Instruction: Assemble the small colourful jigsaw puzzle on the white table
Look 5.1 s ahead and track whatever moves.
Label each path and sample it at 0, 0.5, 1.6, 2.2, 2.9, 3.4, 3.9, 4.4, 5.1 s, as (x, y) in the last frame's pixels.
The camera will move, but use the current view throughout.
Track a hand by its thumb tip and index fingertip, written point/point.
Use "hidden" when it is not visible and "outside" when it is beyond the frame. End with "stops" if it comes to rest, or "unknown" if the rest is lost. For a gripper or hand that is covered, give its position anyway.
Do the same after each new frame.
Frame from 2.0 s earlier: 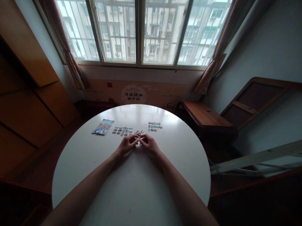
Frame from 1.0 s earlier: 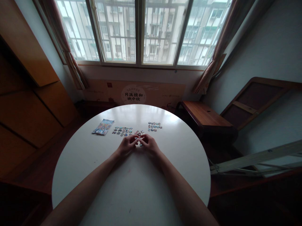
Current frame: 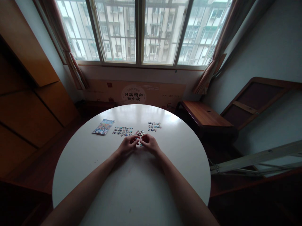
small colourful jigsaw piece: (139, 139) (139, 142) (139, 142) (140, 143) (158, 135) (159, 134) (158, 134) (159, 131) (159, 130)
right hand: (140, 141)/(141, 140) (140, 144)/(141, 141) (140, 145)/(140, 142) (140, 145)/(140, 142) (157, 134)/(159, 134) (161, 136)/(160, 135) (159, 135)/(158, 136) (156, 136)/(157, 132) (157, 135)/(158, 131)

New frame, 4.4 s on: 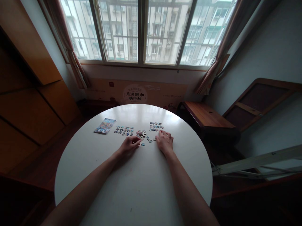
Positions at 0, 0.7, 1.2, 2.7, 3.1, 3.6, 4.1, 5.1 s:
right hand: (157, 136)/(159, 132) (158, 135)/(160, 131) (156, 136)/(159, 131) (155, 134)/(160, 130) (156, 134)/(156, 132) (154, 137)/(153, 137) stops

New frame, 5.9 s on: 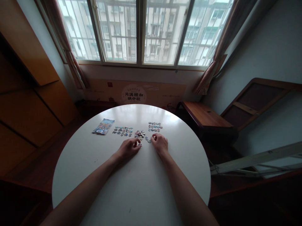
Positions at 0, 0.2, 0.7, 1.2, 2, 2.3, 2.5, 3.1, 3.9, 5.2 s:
small blue-green jigsaw piece: (141, 144) (140, 144) (140, 144) (140, 143) (140, 143) (140, 142) (139, 141) (140, 140) stops
left hand: (139, 146)/(140, 144) (139, 144)/(137, 145) (139, 145)/(138, 145) (139, 144)/(137, 145) (139, 145)/(138, 144) (139, 144)/(138, 144) (140, 142)/(139, 141) (139, 141)/(139, 136) stops
right hand: (153, 137)/(152, 138) (152, 137)/(152, 137) (153, 137)/(152, 137) (153, 137)/(152, 137) (152, 138)/(152, 137) (152, 135)/(151, 133) (143, 139)/(141, 138) (139, 139)/(141, 140) (140, 139)/(142, 140) (141, 139)/(142, 137)

